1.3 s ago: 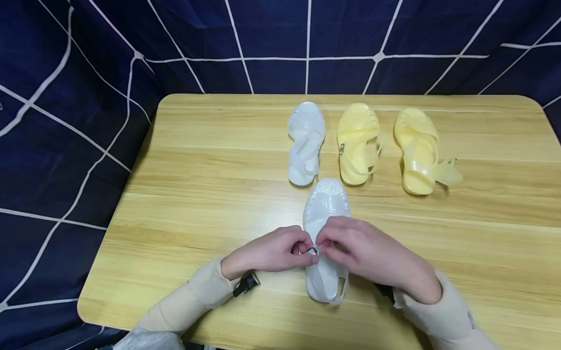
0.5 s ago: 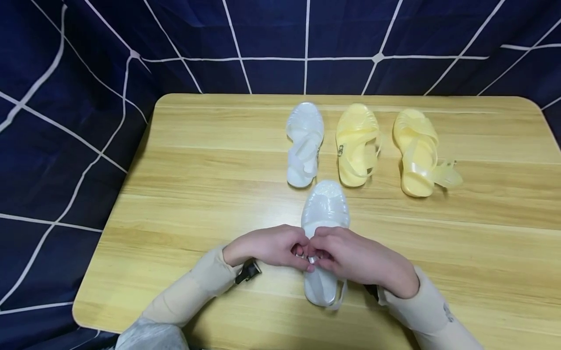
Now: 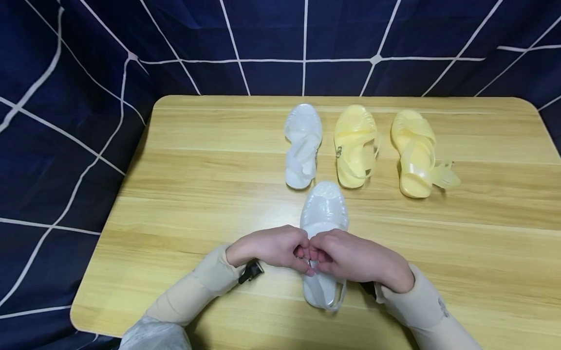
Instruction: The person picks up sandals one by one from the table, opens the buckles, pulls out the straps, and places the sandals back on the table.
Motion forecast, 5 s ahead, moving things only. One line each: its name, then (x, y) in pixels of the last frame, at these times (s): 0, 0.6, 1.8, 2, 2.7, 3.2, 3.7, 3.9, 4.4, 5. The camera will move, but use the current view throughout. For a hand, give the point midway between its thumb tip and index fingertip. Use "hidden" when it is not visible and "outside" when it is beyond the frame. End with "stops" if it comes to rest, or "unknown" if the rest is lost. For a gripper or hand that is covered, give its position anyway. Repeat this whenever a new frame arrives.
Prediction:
right hand: (326, 267) (327, 270) (324, 260) (325, 258) (332, 265) (326, 265) (325, 269) (329, 270) (326, 271) (338, 265)

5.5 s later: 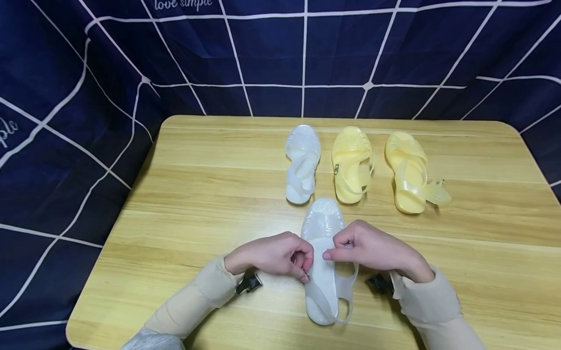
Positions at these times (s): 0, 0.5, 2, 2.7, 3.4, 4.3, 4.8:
white translucent buckle sandal: (323, 261) (323, 260) (324, 261) (324, 261) (323, 263) (325, 251) (310, 229)
left hand: (314, 279) (314, 278) (315, 267) (310, 249) (310, 246) (310, 232) (301, 211)
right hand: (351, 258) (347, 263) (328, 259) (348, 237) (344, 238) (348, 226) (334, 209)

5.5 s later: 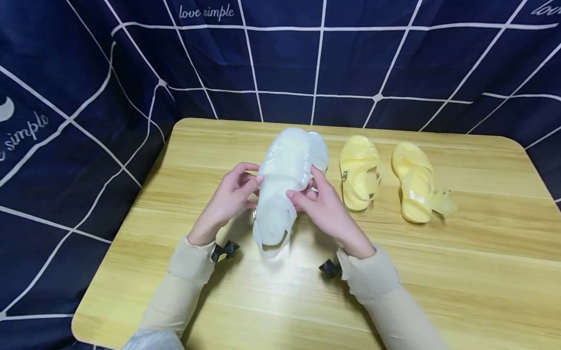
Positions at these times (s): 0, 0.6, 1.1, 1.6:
white translucent buckle sandal: (280, 189) (261, 178) (255, 171) (259, 173)
left hand: (271, 175) (253, 164) (247, 159) (249, 163)
right hand: (303, 177) (277, 176) (273, 168) (277, 174)

